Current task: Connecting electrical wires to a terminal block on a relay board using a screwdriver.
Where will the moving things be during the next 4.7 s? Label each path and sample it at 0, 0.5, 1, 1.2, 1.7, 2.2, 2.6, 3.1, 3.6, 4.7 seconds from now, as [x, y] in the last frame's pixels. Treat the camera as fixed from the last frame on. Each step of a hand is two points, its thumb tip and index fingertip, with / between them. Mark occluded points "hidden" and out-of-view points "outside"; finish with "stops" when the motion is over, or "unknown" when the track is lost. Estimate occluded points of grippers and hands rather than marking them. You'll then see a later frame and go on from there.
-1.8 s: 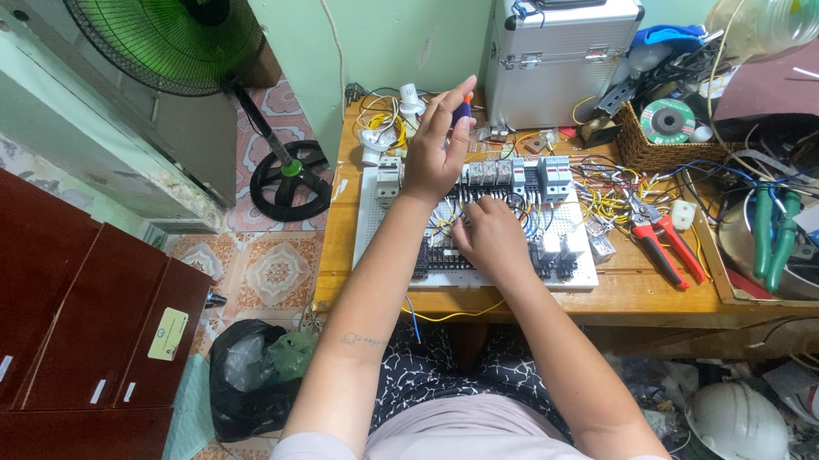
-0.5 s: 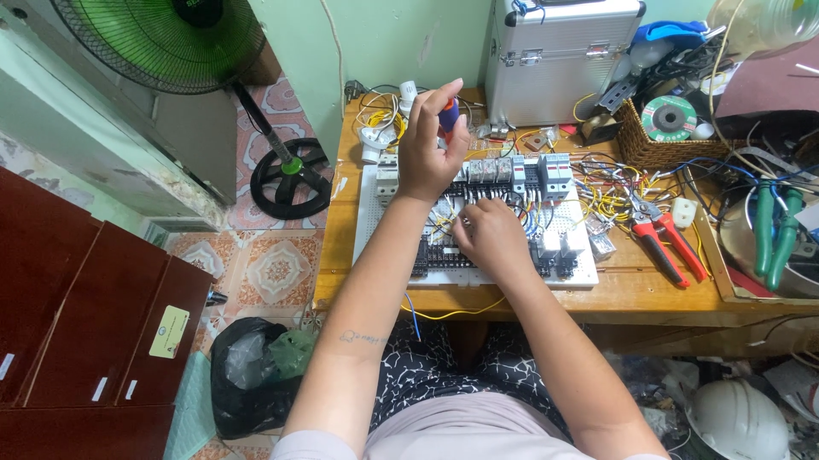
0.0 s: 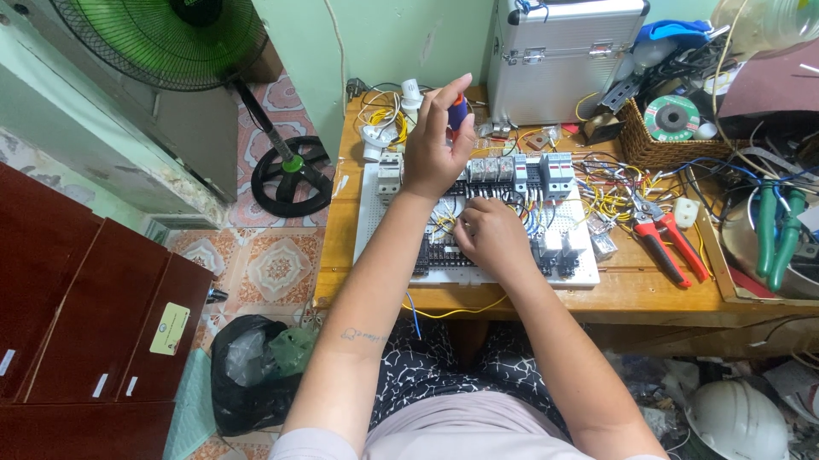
left hand: [469, 117]/[465, 83] [473, 120]/[472, 86] [475, 121]/[480, 85] [478, 122]/[480, 82] [481, 118]/[464, 90] [480, 116]/[469, 92] [476, 115]/[469, 93] [473, 114]/[468, 90] [474, 116]/[473, 88] [483, 127]/[465, 104]

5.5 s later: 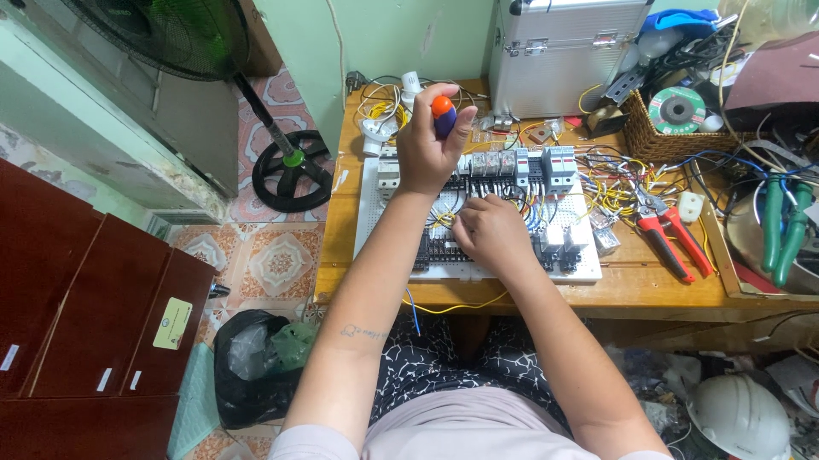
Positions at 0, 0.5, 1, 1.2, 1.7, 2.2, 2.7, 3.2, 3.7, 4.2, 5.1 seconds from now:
blue and orange screwdriver: [444, 120] [443, 118] [444, 118] [444, 118] [447, 118] [447, 119] [444, 118] [444, 117] [442, 117] [437, 117] [320, 213]
left hand: [469, 116]/[451, 93] [468, 115]/[450, 93] [468, 115]/[450, 93] [469, 115]/[451, 93] [471, 115]/[454, 93] [470, 113]/[450, 92] [469, 113]/[449, 92] [468, 113]/[449, 91] [466, 112]/[447, 91] [459, 109]/[441, 91] [280, 191]/[290, 192]
right hand: [455, 218]/[465, 229] [456, 219]/[463, 220] [457, 222]/[456, 199] [457, 219]/[454, 195] [457, 218]/[454, 200] [464, 209]/[455, 198] [467, 202]/[461, 197] [468, 207]/[459, 195] [461, 210]/[459, 208] [464, 213]/[463, 214] [464, 208]/[457, 201]

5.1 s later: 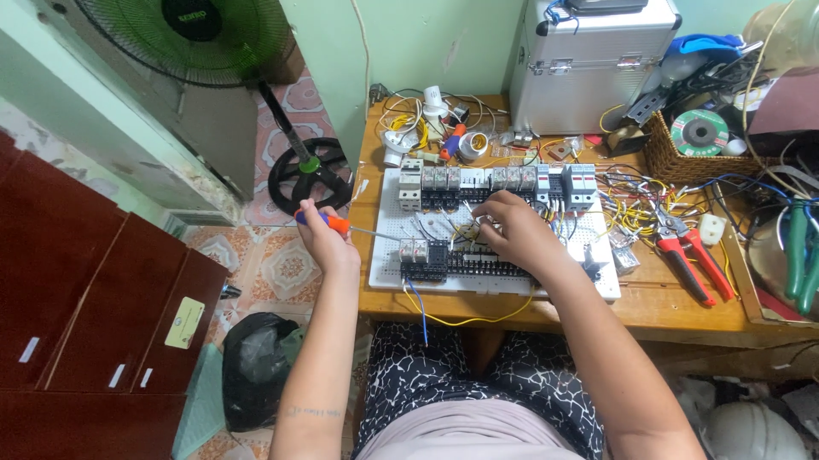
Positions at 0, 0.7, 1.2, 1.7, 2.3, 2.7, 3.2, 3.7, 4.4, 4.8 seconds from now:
bunch of short black and yellow wires: hidden hidden [439, 234] [435, 230] [432, 233] [431, 231] [432, 233] [431, 227] [429, 218] [427, 219]
left hand: [303, 203]/[312, 204] [316, 204]/[325, 209] stops
right hand: [484, 226]/[477, 218] [469, 202]/[465, 206] [462, 242]/[455, 227] [455, 238]/[463, 230] [441, 229]/[454, 230] [441, 233]/[458, 235] [444, 234]/[463, 234] [444, 235]/[455, 231] [452, 221]/[457, 217] [454, 222]/[456, 225]

